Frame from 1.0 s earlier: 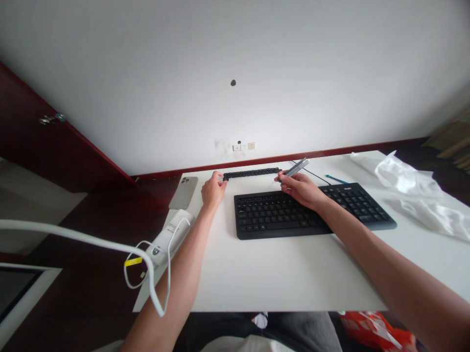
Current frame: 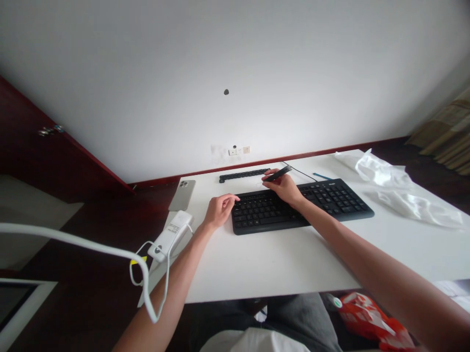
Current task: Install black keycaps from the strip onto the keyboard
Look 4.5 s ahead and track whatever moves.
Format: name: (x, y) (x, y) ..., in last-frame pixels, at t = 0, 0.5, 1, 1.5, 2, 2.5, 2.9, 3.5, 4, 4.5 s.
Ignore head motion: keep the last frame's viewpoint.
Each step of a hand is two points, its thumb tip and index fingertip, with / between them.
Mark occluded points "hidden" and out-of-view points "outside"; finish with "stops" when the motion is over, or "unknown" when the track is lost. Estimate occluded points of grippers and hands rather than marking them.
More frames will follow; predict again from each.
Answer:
dark pen-shaped keycap puller: (278, 174) (261, 183) (259, 184) (257, 185) (245, 189) (248, 189) (246, 188) (255, 186) (244, 186) (251, 184)
left hand: (235, 198)/(239, 202) (239, 204)/(243, 207) (238, 205)/(243, 207) (233, 204)/(241, 199) (235, 205)/(240, 206) (235, 206)/(240, 208) (241, 206)/(238, 209) stops
right hand: (261, 183)/(265, 175) (250, 195)/(253, 184) (249, 198)/(250, 189) (248, 200)/(248, 191) (243, 202)/(240, 199) (243, 198)/(241, 194) (240, 199)/(241, 197) (249, 195)/(247, 193) (239, 198)/(243, 196) (244, 196)/(246, 192)

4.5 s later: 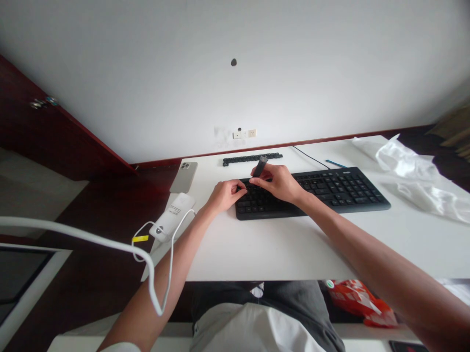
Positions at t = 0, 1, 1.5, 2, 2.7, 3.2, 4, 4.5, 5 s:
dark pen-shaped keycap puller: (259, 168) (252, 169) (252, 180) (247, 180) (253, 173) (258, 172) (275, 163) stops
small black keycap: hidden hidden hidden hidden hidden (241, 189) (242, 189) (242, 190) (233, 181)
left hand: (246, 191)/(244, 193) (245, 191)/(242, 195) (245, 192)/(243, 195) (244, 193)/(243, 195) (245, 191)/(243, 195) (247, 194)/(245, 193) (246, 194)/(248, 190) (248, 193)/(247, 193) (234, 181)/(233, 184)
right hand: (251, 181)/(253, 177) (248, 182)/(246, 178) (252, 192)/(251, 191) (250, 190)/(248, 188) (248, 187)/(248, 186) (252, 187)/(248, 184) (261, 173)/(259, 171) stops

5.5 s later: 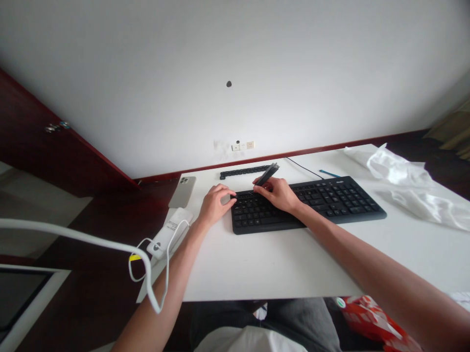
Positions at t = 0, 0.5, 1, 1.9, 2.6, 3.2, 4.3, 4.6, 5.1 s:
small black keycap: (233, 197) (229, 193) (224, 190) (230, 180) (230, 178) stops
left hand: (234, 199)/(237, 196) (229, 195)/(230, 191) (224, 191)/(227, 191) (232, 182)/(231, 180) (233, 184)/(234, 182) (232, 183)/(232, 180) stops

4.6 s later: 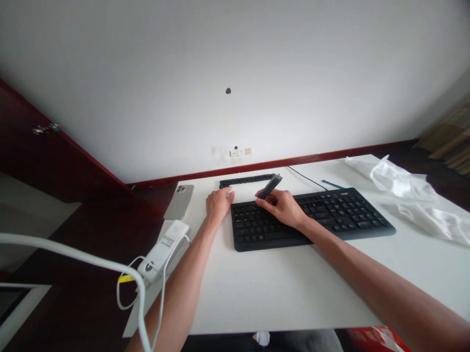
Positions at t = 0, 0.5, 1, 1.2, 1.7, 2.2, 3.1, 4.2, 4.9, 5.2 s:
dark pen-shaped keycap puller: (269, 188) (269, 188) (269, 186) (270, 185) (271, 185) (268, 188) (264, 192) (257, 199) (255, 199) (250, 198)
left hand: (232, 193)/(231, 189) (232, 193)/(231, 189) (233, 192)/(237, 188) (235, 194)/(240, 192) (243, 208)/(250, 213) (245, 209)/(251, 217) (247, 210)/(249, 219) (245, 215)/(244, 223) (248, 216)/(247, 219) (249, 217)/(247, 220)
right hand: (257, 200)/(256, 197) (257, 200)/(256, 197) (258, 199)/(257, 196) (258, 199)/(257, 196) (258, 199)/(258, 194) (257, 201)/(257, 199) (254, 208)/(254, 205) (251, 214)/(249, 211) (254, 216)/(254, 215) (253, 215)/(251, 214)

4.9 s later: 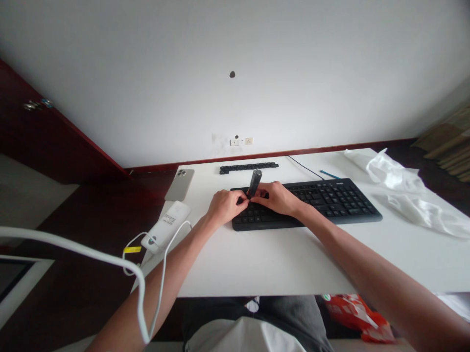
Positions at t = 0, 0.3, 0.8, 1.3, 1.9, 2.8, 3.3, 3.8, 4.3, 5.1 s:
dark pen-shaped keycap puller: (254, 184) (250, 183) (250, 180) (257, 180) (266, 177) (258, 182) (249, 181) (249, 182) (256, 181) (259, 182)
right hand: (252, 199)/(253, 199) (252, 198)/(250, 197) (252, 190)/(248, 187) (254, 190)/(253, 188) (261, 187)/(258, 184) (253, 197)/(249, 192) (250, 196)/(250, 193) (247, 195)/(255, 199) (251, 193)/(249, 196) (251, 193)/(251, 197)

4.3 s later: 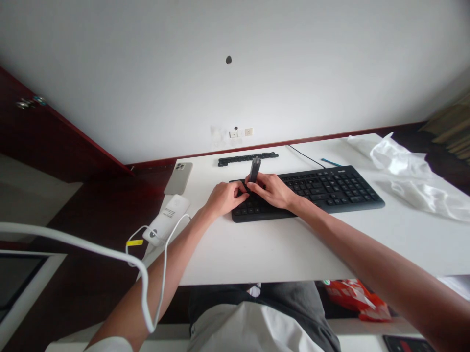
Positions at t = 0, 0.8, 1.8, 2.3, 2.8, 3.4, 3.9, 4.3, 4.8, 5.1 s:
dark pen-shaped keycap puller: (254, 171) (257, 172) (266, 170) (269, 165) (273, 162) (269, 164) stops
small black keycap: hidden (241, 190) (243, 191) (243, 189) (243, 191) (235, 182) (228, 176) (228, 177) (228, 173) (233, 167)
left hand: (247, 195)/(243, 196) (248, 194)/(247, 194) (250, 195)/(248, 192) (249, 195)/(248, 188) (248, 195)/(247, 193) (241, 184)/(239, 183) (227, 178)/(227, 176) (228, 178)/(227, 175) (227, 176)/(228, 175) (232, 169)/(233, 168)
right hand: (249, 184)/(248, 187) (249, 184)/(249, 188) (256, 184)/(254, 187) (257, 174)/(257, 181) (259, 169)/(259, 176) (258, 172)/(259, 181) stops

